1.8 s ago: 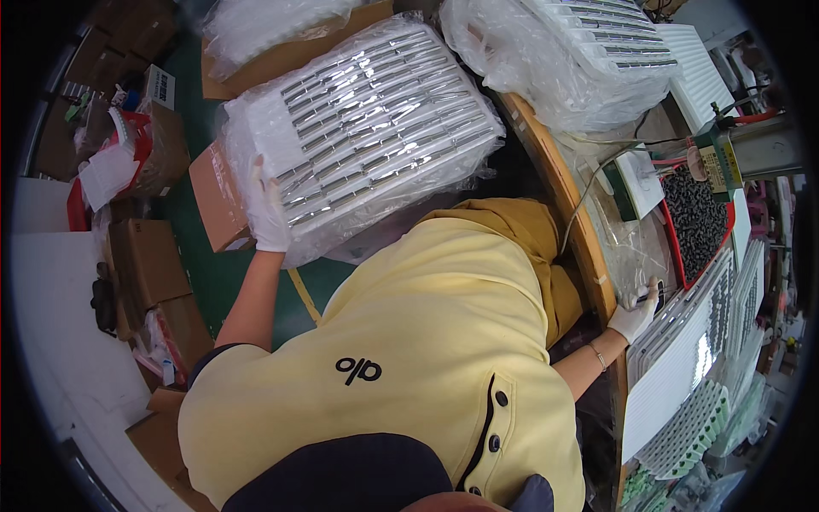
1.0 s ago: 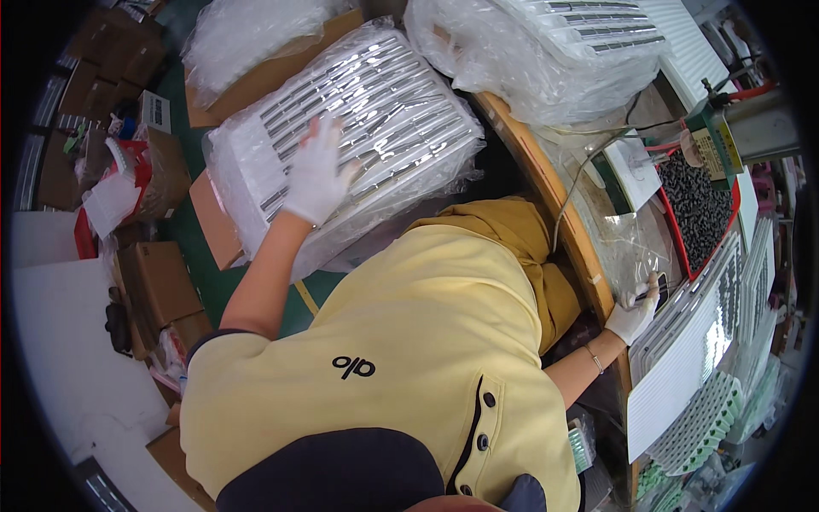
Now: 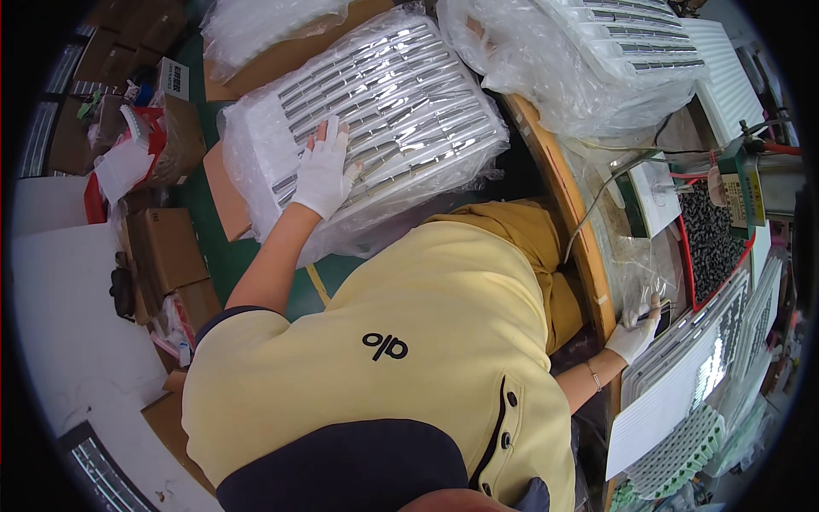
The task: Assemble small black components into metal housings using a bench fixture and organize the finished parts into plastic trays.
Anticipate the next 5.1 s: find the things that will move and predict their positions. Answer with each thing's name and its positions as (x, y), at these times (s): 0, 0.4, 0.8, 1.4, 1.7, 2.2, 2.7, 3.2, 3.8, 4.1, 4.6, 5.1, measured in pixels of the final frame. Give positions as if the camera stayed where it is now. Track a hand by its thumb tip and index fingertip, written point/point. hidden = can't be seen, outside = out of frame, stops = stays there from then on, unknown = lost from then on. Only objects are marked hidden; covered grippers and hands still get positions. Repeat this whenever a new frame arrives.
left hand: (358, 163)/(344, 124) (391, 139)/(378, 98) (448, 130)/(441, 91) (368, 139)/(355, 105) (347, 173)/(341, 139) (407, 136)/(397, 96) (457, 133)/(449, 95) (307, 167)/(303, 159) (282, 179)/(278, 172) (300, 178)/(297, 173) (291, 189)/(291, 185) (292, 169)/(288, 162)

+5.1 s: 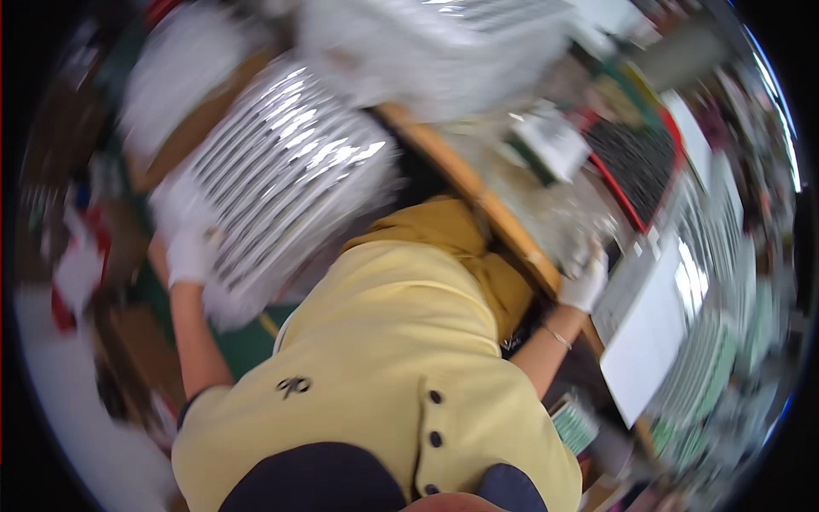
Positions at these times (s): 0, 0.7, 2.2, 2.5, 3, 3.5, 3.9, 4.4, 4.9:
metal tweezers: hidden hidden (621, 193) (620, 190) (603, 201) hidden hidden hidden (588, 221)
silver tube housing: hidden hidden (561, 141) (583, 164) (580, 182) (571, 172) (577, 184) (557, 177) (552, 186)
silver tube with white tip: hidden hidden hidden hidden hidden hidden hidden (629, 235) (590, 199)
left hand: (216, 235)/(213, 230) (476, 17)/(491, 1) (537, 149)/(544, 131) (570, 176)/(572, 164) (566, 186)/(574, 177) (560, 188)/(566, 178) (567, 196)/(574, 181) (548, 192)/(555, 176) (542, 205)/(550, 191)
right hand: (597, 245)/(590, 238) (576, 246)/(568, 232) (628, 203)/(625, 208) (626, 204)/(625, 206) (610, 215)/(612, 211) (690, 288)/(692, 296) (681, 282)/(684, 295) (625, 238)/(628, 243) (578, 210)/(590, 204)

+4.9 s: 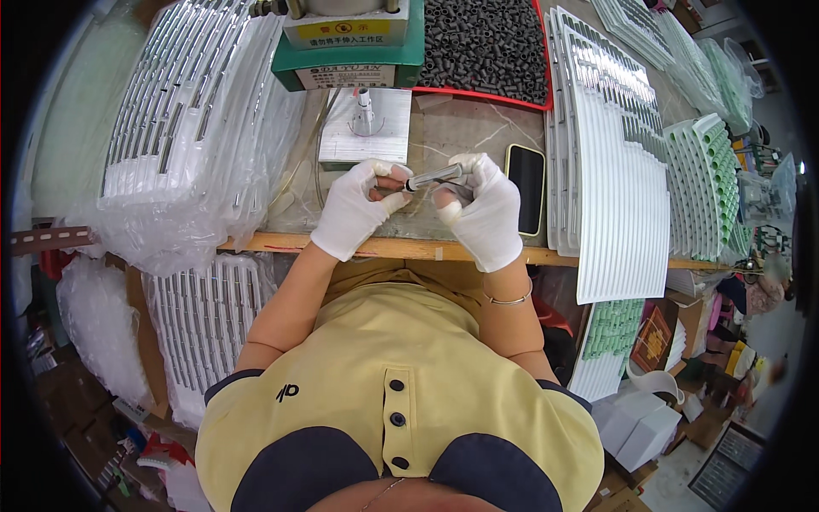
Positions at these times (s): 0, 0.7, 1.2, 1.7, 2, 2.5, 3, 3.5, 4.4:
metal tweezers: (456, 191) (486, 169) (491, 195) (413, 198) (386, 113) (407, 142) (430, 187) (488, 84) (489, 90)
silver tube housing: (394, 184) (415, 211) (397, 205) (371, 182) (371, 154) (370, 113) stops
silver tube with white tip: (435, 175) (452, 153) (460, 180) (403, 185) (390, 149) (369, 96) stops
assembled silver tube: (365, 108) (365, 108) (365, 108) (365, 108) (348, 123) (320, 151) (314, 206) (150, 164) (350, 178)
silver tube housing: hidden hidden hidden hidden hidden hidden hidden (165, 148) (375, 165)
left hand: (406, 199)/(402, 179) (421, 224)/(419, 204) (404, 219)/(400, 197) (391, 190)/(374, 166) (352, 108)/(347, 88) (332, 166)/(331, 150) (319, 194)/(314, 177) (172, 163)/(157, 164) (377, 180)/(370, 167)
right hand: (437, 188)/(444, 172) (456, 157)/(463, 153) (460, 180)/(474, 174) (408, 191)/(409, 174) (379, 121)/(390, 109) (381, 149)/(401, 114) (411, 192)/(418, 165) (497, 91)/(499, 89) (498, 98)/(501, 97)

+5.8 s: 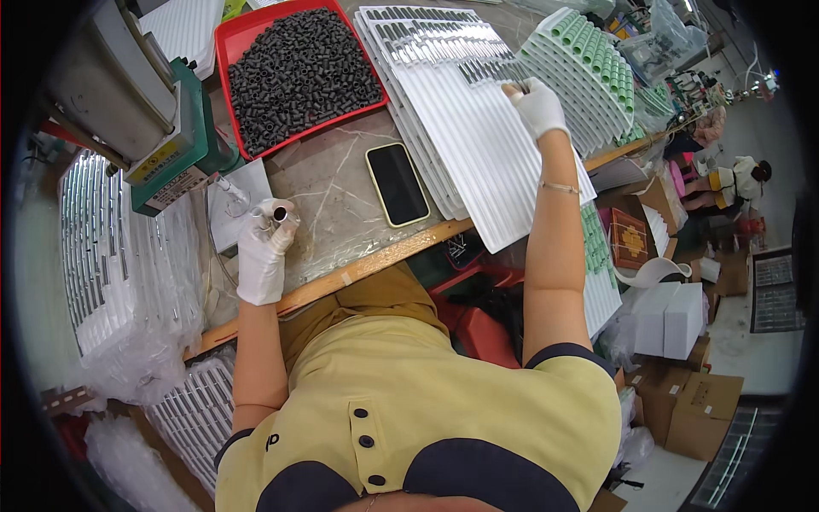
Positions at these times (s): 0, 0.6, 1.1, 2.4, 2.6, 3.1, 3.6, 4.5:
metal tweezers: (517, 84) (490, 59) (318, 222) (292, 237) (288, 239) (303, 159) (317, 110) (328, 200)
silver tube housing: (237, 197) (237, 197) (237, 197) (252, 255) (258, 267) (126, 323) (76, 350) (289, 215)
silver tube with white tip: (224, 184) (224, 184) (224, 184) (245, 242) hidden hidden hidden hidden
assembled silver tube: hidden (272, 222) (268, 254) (236, 273) (180, 299) (107, 337) (72, 358) (279, 234)
silver tube housing: (279, 214) (296, 208) (286, 244) (232, 200) stops
silver tube with white tip: hidden hidden (274, 230) (220, 190) stops
left hand: (300, 221)/(296, 212) (306, 219)/(298, 197) (303, 251)/(290, 237) (245, 264)/(250, 255) (278, 270)/(263, 266) (69, 344)/(62, 340) (84, 354)/(82, 357) (309, 231)/(298, 221)
right hand: (505, 89)/(511, 92) (482, 71)/(495, 66) (298, 233)/(296, 208) (266, 238)/(259, 216) (276, 253)/(270, 241) (362, 159)/(365, 151) (325, 111)/(332, 108) (345, 204)/(342, 193)

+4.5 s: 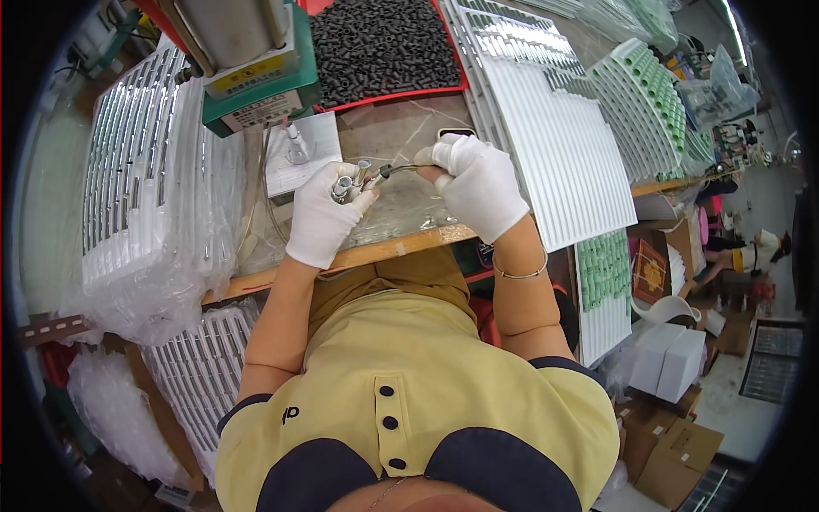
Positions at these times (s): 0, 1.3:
right hand: (425, 174)/(424, 163) (624, 109)/(628, 118)

